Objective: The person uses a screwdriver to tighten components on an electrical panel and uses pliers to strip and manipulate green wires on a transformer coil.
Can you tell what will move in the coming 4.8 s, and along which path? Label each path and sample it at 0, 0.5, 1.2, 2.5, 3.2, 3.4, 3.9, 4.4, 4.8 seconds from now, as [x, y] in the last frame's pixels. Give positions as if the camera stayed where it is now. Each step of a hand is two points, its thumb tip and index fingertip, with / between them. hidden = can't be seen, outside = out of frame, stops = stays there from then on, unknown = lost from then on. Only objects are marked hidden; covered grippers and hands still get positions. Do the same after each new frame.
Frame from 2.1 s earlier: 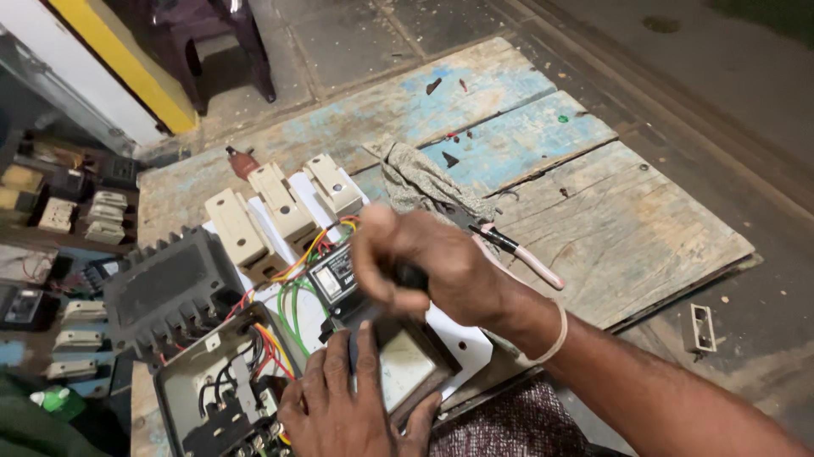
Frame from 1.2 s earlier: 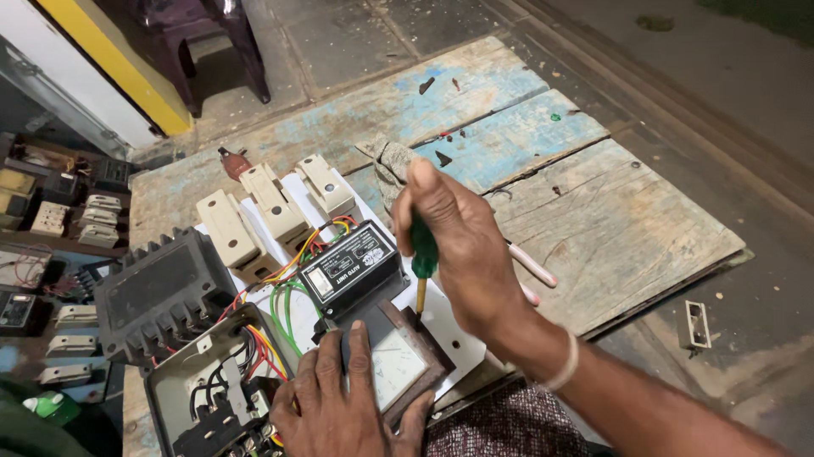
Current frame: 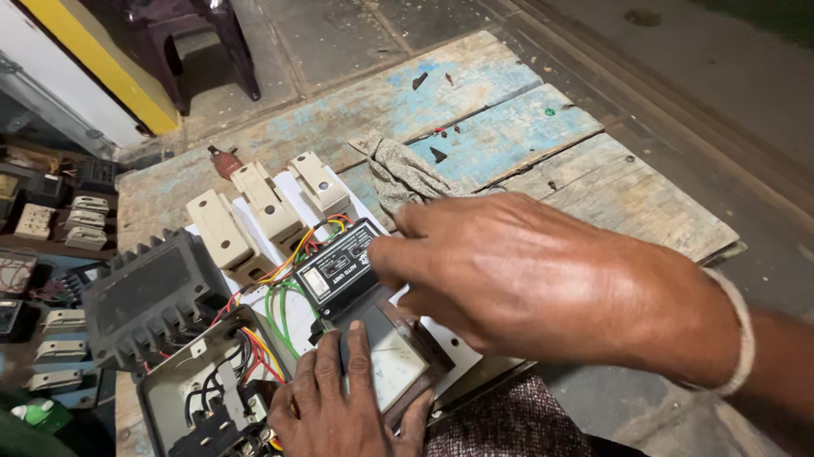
green-handled screwdriver: hidden hidden [441, 294] [570, 279] [516, 273] [507, 276] [427, 325] [421, 322] [417, 320]
right hand: [396, 311]/[399, 277] [412, 329]/[383, 273] [437, 323]/[424, 259] [668, 174]/[642, 198] [605, 180]/[575, 196] [596, 183]/[558, 211] [412, 278]/[406, 298] [381, 301]/[428, 347] [384, 253]/[428, 337]

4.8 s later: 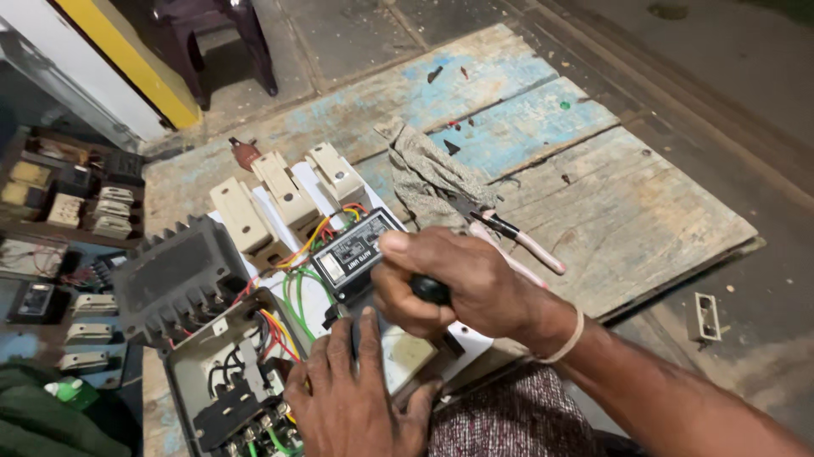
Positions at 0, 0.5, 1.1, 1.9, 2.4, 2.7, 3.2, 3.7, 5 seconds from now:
green-handled screwdriver: [431, 292] [455, 262] [463, 284] [471, 279] [465, 277] [451, 306] [447, 275] [440, 272] [468, 312]
left hand: [434, 386]/[362, 302] [427, 390]/[353, 302] [434, 391]/[348, 302] [432, 392]/[348, 302] [428, 388]/[347, 301] [424, 395]/[346, 301] [418, 393]/[348, 303] [421, 394]/[354, 300] [427, 392]/[354, 298]
right hand: [402, 228]/[441, 310] [456, 198]/[452, 277] [468, 211]/[443, 276] [464, 193]/[469, 263] [465, 211]/[455, 266] [419, 250]/[434, 319] [398, 281]/[417, 295] [448, 341]/[421, 305] [491, 300]/[527, 286]

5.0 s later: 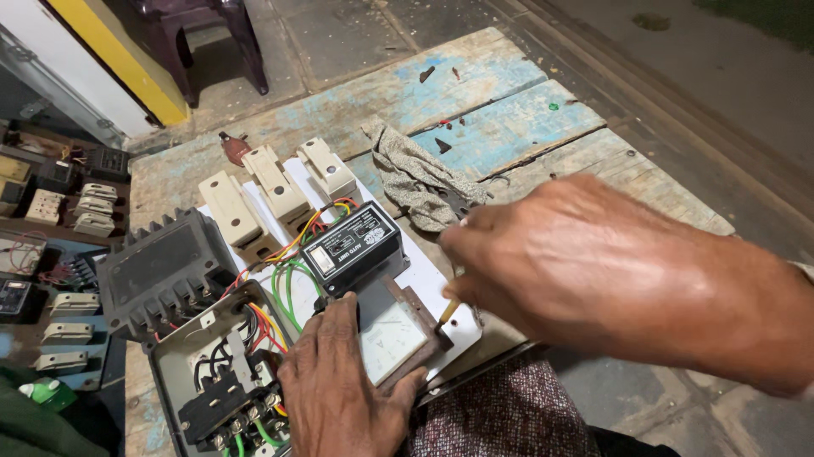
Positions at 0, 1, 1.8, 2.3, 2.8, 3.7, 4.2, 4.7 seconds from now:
green-handled screwdriver: [458, 300] [466, 295] [484, 264] [557, 210] [468, 259] [440, 251] stops
right hand: [480, 285]/[516, 272] [476, 307]/[478, 271] [496, 265]/[506, 248] [600, 212]/[592, 209] [477, 283]/[480, 267] [427, 308]/[421, 297] stops

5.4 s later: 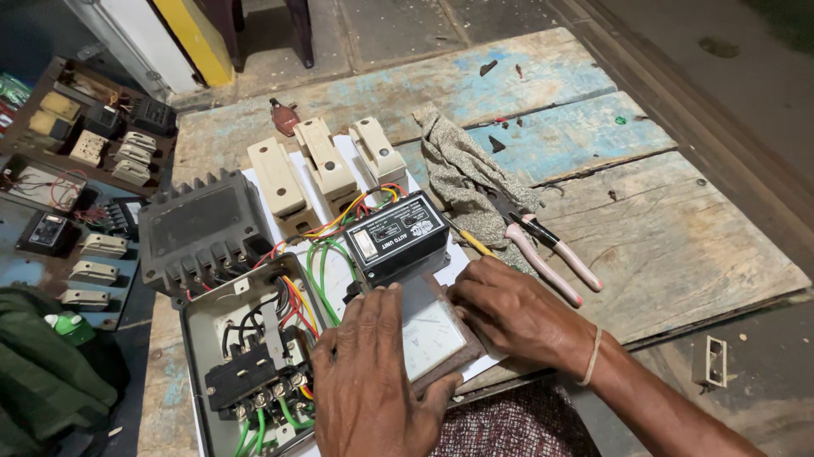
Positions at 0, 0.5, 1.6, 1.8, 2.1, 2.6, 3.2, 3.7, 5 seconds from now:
right hand: [467, 314]/[455, 295] [461, 311]/[456, 295] [459, 309]/[460, 296] [459, 310]/[459, 298] [475, 282]/[473, 287] [480, 337]/[477, 327] [482, 342]/[472, 323] [481, 340]/[473, 326] [481, 322]/[480, 319]

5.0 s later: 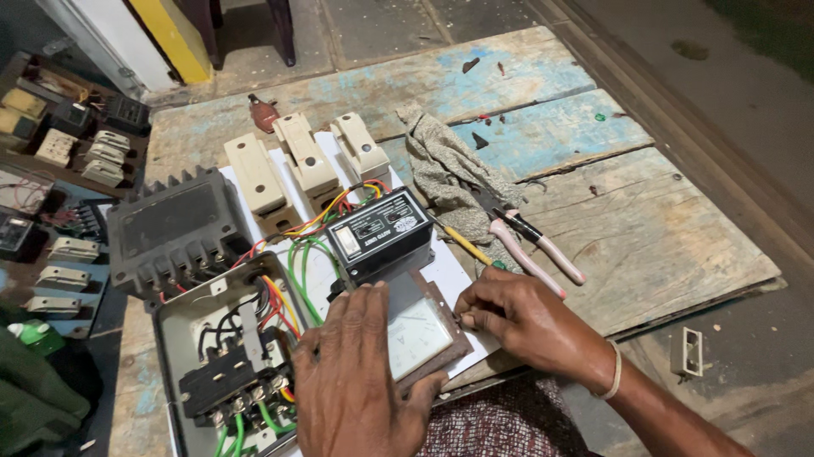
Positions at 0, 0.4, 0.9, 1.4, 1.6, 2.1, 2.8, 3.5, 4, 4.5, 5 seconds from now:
analog meter on rusty bracket: [417, 330] [417, 330] [405, 328] [399, 307] [400, 305] [428, 299] [415, 306] [413, 305] [418, 303] [417, 299] [416, 292]
pair of green meter wires: hidden hidden hidden [389, 394] [392, 385] [396, 386] [390, 375] [392, 366] [396, 359] [395, 361] [395, 350]
left hand: [437, 384]/[374, 281] [435, 380]/[382, 276] [428, 361]/[370, 277] [416, 335]/[378, 286] [419, 335]/[391, 284] [436, 320]/[400, 297] [399, 390]/[337, 274] [398, 387]/[329, 282] [382, 385]/[344, 271] [402, 378]/[338, 284] [396, 366]/[379, 355]
right hand: [466, 320]/[465, 317] [545, 252]/[542, 252] [539, 259]/[523, 244] [540, 248]/[532, 240] [515, 342]/[494, 269] [470, 331]/[462, 288] [474, 320]/[471, 309] [471, 317]/[468, 288] [470, 319]/[463, 283] [486, 306]/[499, 305] [480, 318]/[497, 314]

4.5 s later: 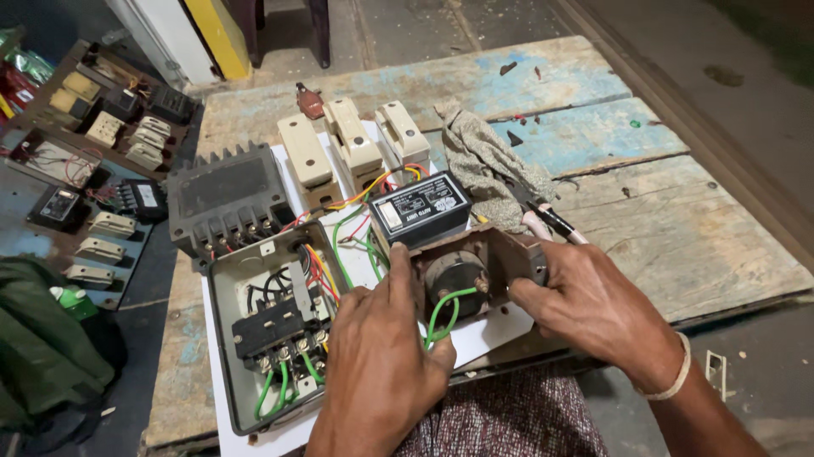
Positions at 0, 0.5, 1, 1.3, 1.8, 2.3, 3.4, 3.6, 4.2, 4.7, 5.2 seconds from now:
analog meter on rusty bracket: [458, 272] [452, 271] [451, 267] [449, 267] [449, 269] [447, 265] [470, 262] [465, 252] [463, 251] [457, 259] [463, 258]
pink-handled pliers: [544, 218] [544, 218] [544, 218] [544, 218] [544, 218] [544, 218] [544, 212] [572, 231] [599, 249] [529, 396] [518, 388]
pair of green meter wires: [441, 317] [439, 311] [450, 298] [451, 301] [454, 306] [449, 311] [445, 328] stops
left hand: [442, 340]/[390, 245] [435, 331]/[421, 317] [427, 335]/[439, 315] [448, 337]/[444, 323] [455, 352]/[449, 323] [438, 355]/[444, 339] [440, 250]/[436, 229] [437, 245]/[428, 232] [433, 245]/[424, 237] [449, 263]/[423, 241] [439, 266]/[426, 250]
right hand: [523, 285]/[536, 286] [516, 297]/[532, 296] [500, 278]/[520, 301] [499, 277]/[512, 292] [499, 273]/[514, 291] [496, 284]/[502, 266] [559, 245]/[570, 240] [593, 238]/[579, 254] [630, 343]/[572, 267] [565, 379]/[549, 404] [551, 388]/[531, 405]

